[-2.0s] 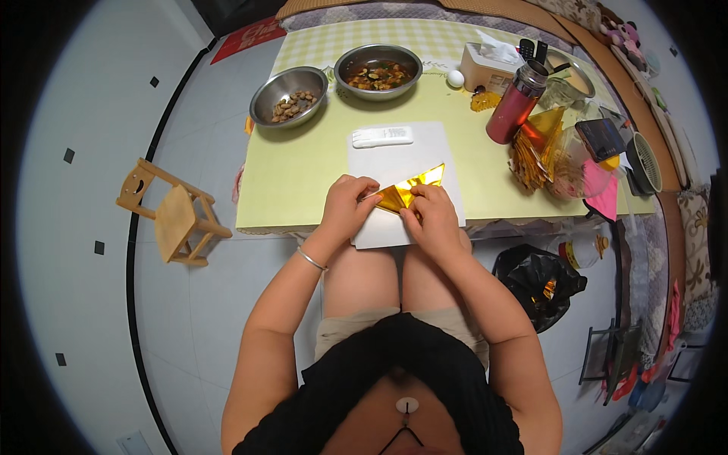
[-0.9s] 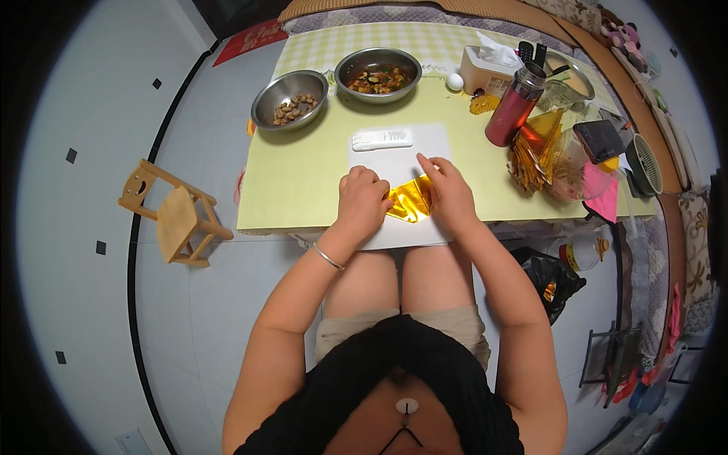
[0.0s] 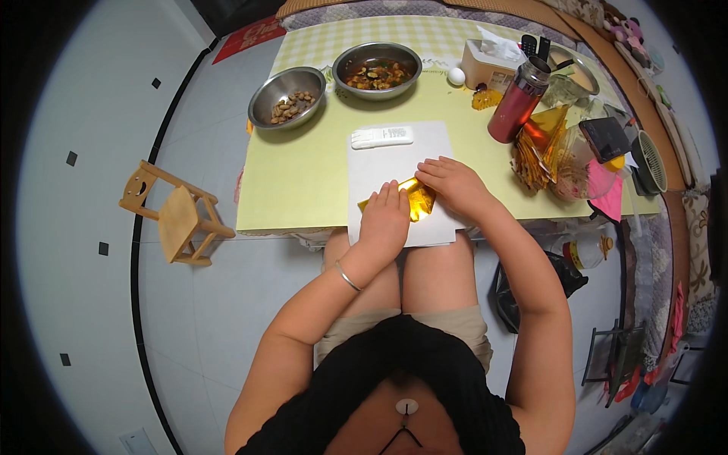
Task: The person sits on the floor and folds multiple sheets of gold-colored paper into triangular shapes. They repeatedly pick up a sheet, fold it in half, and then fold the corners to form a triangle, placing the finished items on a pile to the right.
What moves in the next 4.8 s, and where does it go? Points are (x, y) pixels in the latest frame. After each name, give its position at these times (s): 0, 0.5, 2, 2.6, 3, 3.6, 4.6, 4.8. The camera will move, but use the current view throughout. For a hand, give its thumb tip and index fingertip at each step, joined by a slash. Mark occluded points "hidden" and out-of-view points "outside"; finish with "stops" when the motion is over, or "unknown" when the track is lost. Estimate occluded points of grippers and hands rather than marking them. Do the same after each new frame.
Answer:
folded gold paper triangle: (414, 200) (408, 200) (392, 172) (399, 170) (396, 170) (397, 172) stops
left hand: (398, 214)/(399, 190) (397, 232)/(408, 196) (356, 186)/(358, 180) (353, 187)/(346, 181) (350, 186)/(343, 180) (348, 188)/(346, 181) (352, 193)/(348, 184) (352, 193)/(349, 185)
right hand: (434, 185)/(420, 173) (419, 200)/(414, 168) (432, 179)/(431, 178) (441, 180)/(444, 174) (445, 180)/(446, 177) (447, 187)/(444, 181) stops

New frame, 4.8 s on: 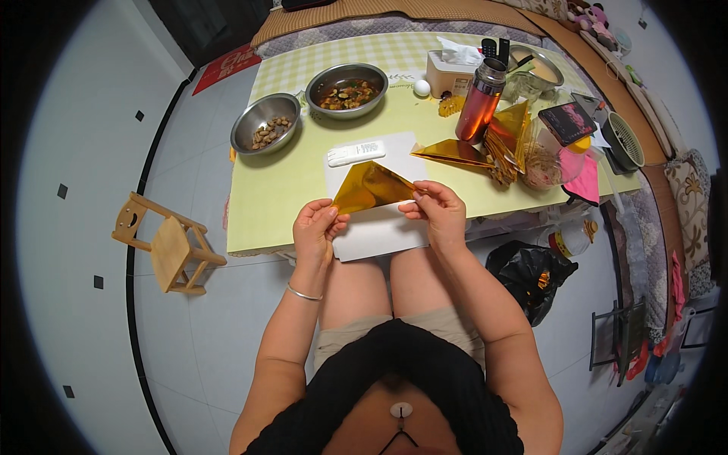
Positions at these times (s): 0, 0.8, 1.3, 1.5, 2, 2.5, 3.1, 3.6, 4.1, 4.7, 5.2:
folded gold paper triangle: (372, 188) (373, 190) (373, 192) (374, 192) (374, 194) (374, 193) (375, 200) (378, 204) (372, 183) (403, 175) (408, 204)
folded gold paper triangles: (453, 154) (453, 154) (453, 154) (453, 154) (453, 154) (453, 154) (453, 154) (453, 154) (451, 153) (454, 167) (440, 173)
left hand: (332, 207)/(329, 201) (332, 210)/(329, 203) (333, 211)/(329, 204) (332, 211)/(327, 204) (333, 213)/(328, 207) (334, 213)/(329, 207) (334, 215)/(333, 206) (343, 223)/(342, 220) (338, 211)/(336, 209) (362, 204)/(361, 206) (379, 190)/(368, 168)
right hand: (418, 194)/(414, 184) (419, 193)/(417, 182) (413, 200)/(409, 188) (420, 193)/(412, 189) (415, 198)/(418, 192) (419, 196)/(419, 192) (416, 205)/(412, 200) (419, 206)/(414, 204) (465, 165)/(466, 155) (441, 188)/(437, 177) (432, 195)/(432, 197)

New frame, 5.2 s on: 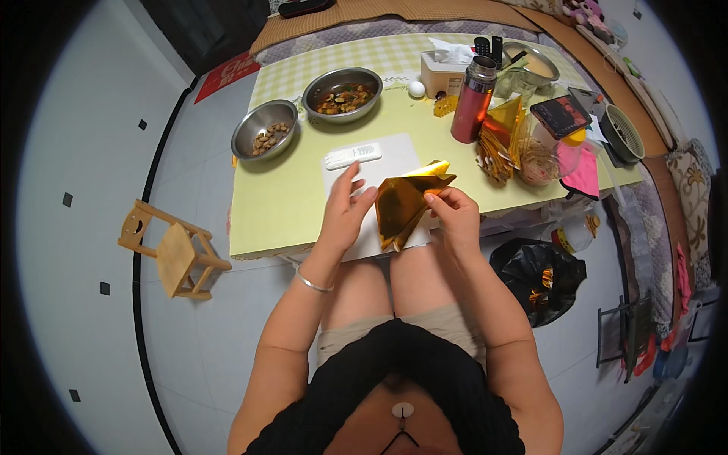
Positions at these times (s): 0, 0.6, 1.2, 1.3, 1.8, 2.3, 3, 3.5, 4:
folded gold paper triangle: (403, 205) (438, 193) (448, 198) (450, 199) (449, 192) (503, 129) (498, 117) (511, 115) (505, 117)
left hand: (373, 191)/(363, 170) (415, 194)/(420, 194) (436, 184)/(433, 160) (434, 189)/(434, 170) (432, 186)/(436, 186) (484, 122)/(483, 126) (440, 129)/(443, 135) (337, 215)/(341, 211) (356, 266)/(351, 225)
right hand: (427, 195)/(427, 196) (457, 179)/(472, 153) (465, 176)/(464, 171) (466, 174)/(465, 172) (468, 173)/(479, 154) (502, 179)/(514, 153) (499, 137)/(501, 124) (499, 132)/(498, 132) (435, 166)/(429, 152)

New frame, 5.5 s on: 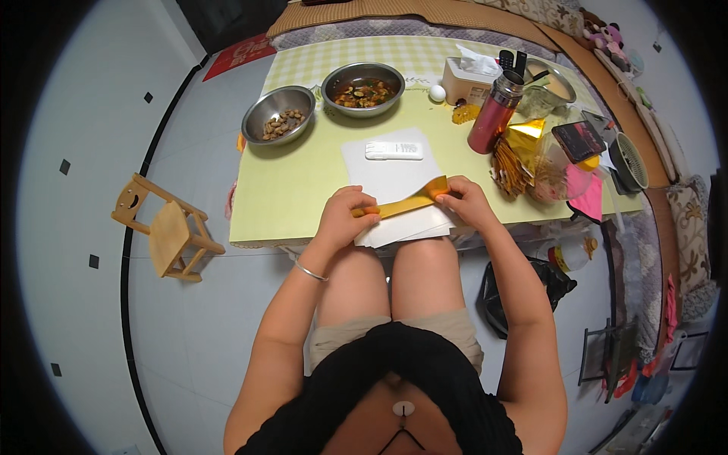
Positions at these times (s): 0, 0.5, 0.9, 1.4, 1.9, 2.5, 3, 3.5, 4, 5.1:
gold foil sheet with white back: (398, 202) (393, 199) (390, 216) (387, 222) (386, 184) (391, 186) (387, 186) (384, 187) (386, 192) (391, 201)
left hand: (375, 216)/(372, 206) (352, 219)/(353, 212) (355, 223)/(359, 216) (356, 221)/(358, 212) (351, 184)/(343, 177) (363, 187)/(366, 172) (374, 241)/(377, 199) (350, 185)/(345, 167) (343, 185)/(344, 183) (348, 205)/(343, 203)
right hand: (437, 200)/(439, 193) (450, 188)/(444, 184) (425, 170)/(421, 150) (405, 144)/(402, 137) (427, 185)/(431, 182) (427, 187)/(426, 182) (394, 236)/(404, 196) (419, 191)/(426, 173) (426, 179)/(428, 174) (434, 201)/(438, 205)

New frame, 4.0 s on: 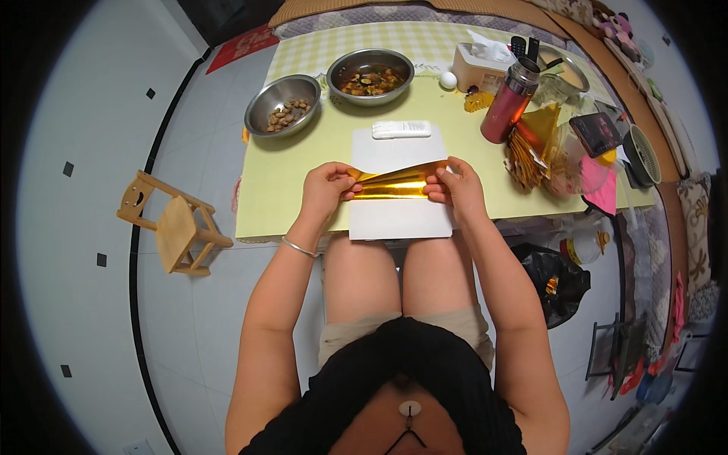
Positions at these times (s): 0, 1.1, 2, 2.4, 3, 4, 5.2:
gold foil sheet with white back: (397, 183) (402, 192) (405, 193) (412, 187) (394, 220) (403, 196) (406, 184)
left hand: (353, 177)/(353, 174) (357, 197)/(352, 194) (399, 240)/(379, 188) (404, 198)/(396, 194) (367, 200)/(386, 202) (380, 216)/(376, 212) (416, 239)/(414, 192)
right hand: (439, 170)/(441, 164) (447, 192)/(451, 197) (439, 206)/(435, 187) (433, 192)/(433, 187) (439, 212)/(450, 157) (428, 210)/(429, 202) (434, 171)/(441, 159)

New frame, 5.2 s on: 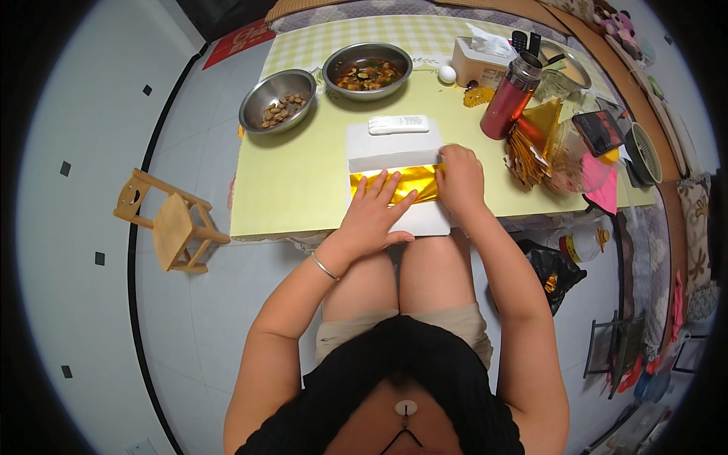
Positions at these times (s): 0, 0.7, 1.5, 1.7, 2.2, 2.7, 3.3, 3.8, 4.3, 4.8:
gold foil sheet with white back: (403, 181) (391, 182) (388, 175) (386, 175) (390, 196) (393, 198) (398, 192) (400, 192) (390, 195) (405, 196)
left hand: (413, 237)/(411, 190) (365, 202)/(362, 169) (398, 190)/(390, 196) (400, 188)/(391, 196) (370, 229)/(373, 203) (371, 239)/(374, 216) (368, 202)/(360, 199) (370, 195)/(360, 196) (375, 211)/(368, 201) (382, 190)/(381, 181)
right hand: (431, 168)/(439, 156) (426, 216)/(422, 201) (416, 186)/(420, 166) (403, 217)/(405, 178) (420, 237)/(405, 212) (396, 225)/(404, 213) (399, 209)/(408, 212) (399, 211)/(392, 189) (404, 210)/(392, 182) (423, 177)/(403, 159)

